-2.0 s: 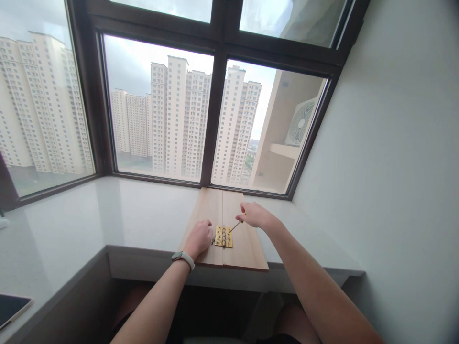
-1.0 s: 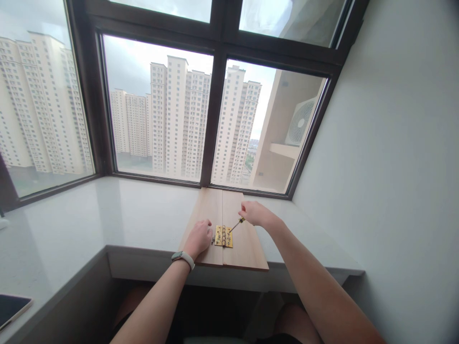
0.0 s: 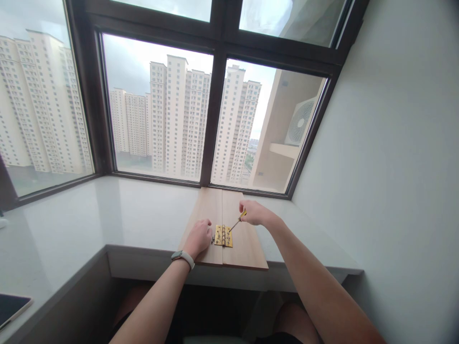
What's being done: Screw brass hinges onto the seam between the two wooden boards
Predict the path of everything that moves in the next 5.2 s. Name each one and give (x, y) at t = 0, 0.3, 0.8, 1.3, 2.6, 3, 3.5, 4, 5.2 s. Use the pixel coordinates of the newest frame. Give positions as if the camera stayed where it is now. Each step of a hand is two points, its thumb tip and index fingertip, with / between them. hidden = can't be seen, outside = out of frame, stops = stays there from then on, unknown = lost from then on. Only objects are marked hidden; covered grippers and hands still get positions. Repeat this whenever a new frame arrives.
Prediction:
yellow and black screwdriver: (240, 219) (242, 221) (240, 219) (240, 220) (242, 221) (244, 223) (245, 222) (239, 215) (214, 221)
right hand: (241, 220)/(242, 213) (238, 211)/(245, 217) (240, 221)/(242, 215) (242, 220)/(242, 214) (242, 220)/(243, 215) (241, 216)/(245, 219) (250, 223)/(248, 221) (235, 219)/(240, 224) (214, 228)/(213, 228)

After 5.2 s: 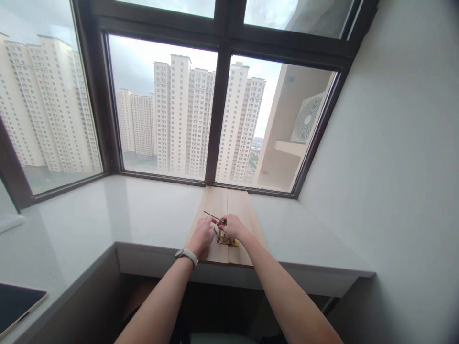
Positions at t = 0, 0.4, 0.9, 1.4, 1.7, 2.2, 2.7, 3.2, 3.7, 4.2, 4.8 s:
yellow and black screwdriver: (219, 220) (241, 216) (258, 239) (255, 240) (254, 237) (251, 225) (240, 223) (229, 219) stops
bunch of small loose screws: (216, 234) (215, 233) (219, 232) (224, 219) (224, 217) (223, 219) (223, 219) (223, 219) (223, 219) hidden hidden
left hand: (210, 228)/(217, 224) (217, 241)/(223, 228) (220, 232)/(222, 234) (225, 220)/(227, 220) (224, 216)/(227, 215) (228, 247)/(228, 224) (229, 246)/(228, 225) (229, 246)/(228, 229) (222, 217)/(222, 205) (231, 209)/(236, 206) (231, 207)/(234, 202)
right hand: (220, 227)/(219, 227) (236, 220)/(236, 224) (250, 237)/(249, 244) (248, 241)/(248, 247) (256, 244)/(253, 234) (253, 222)/(258, 218) (242, 220)/(244, 215) (229, 215)/(228, 208) (227, 214)/(224, 210) (231, 222)/(234, 218) (225, 251)/(228, 228)

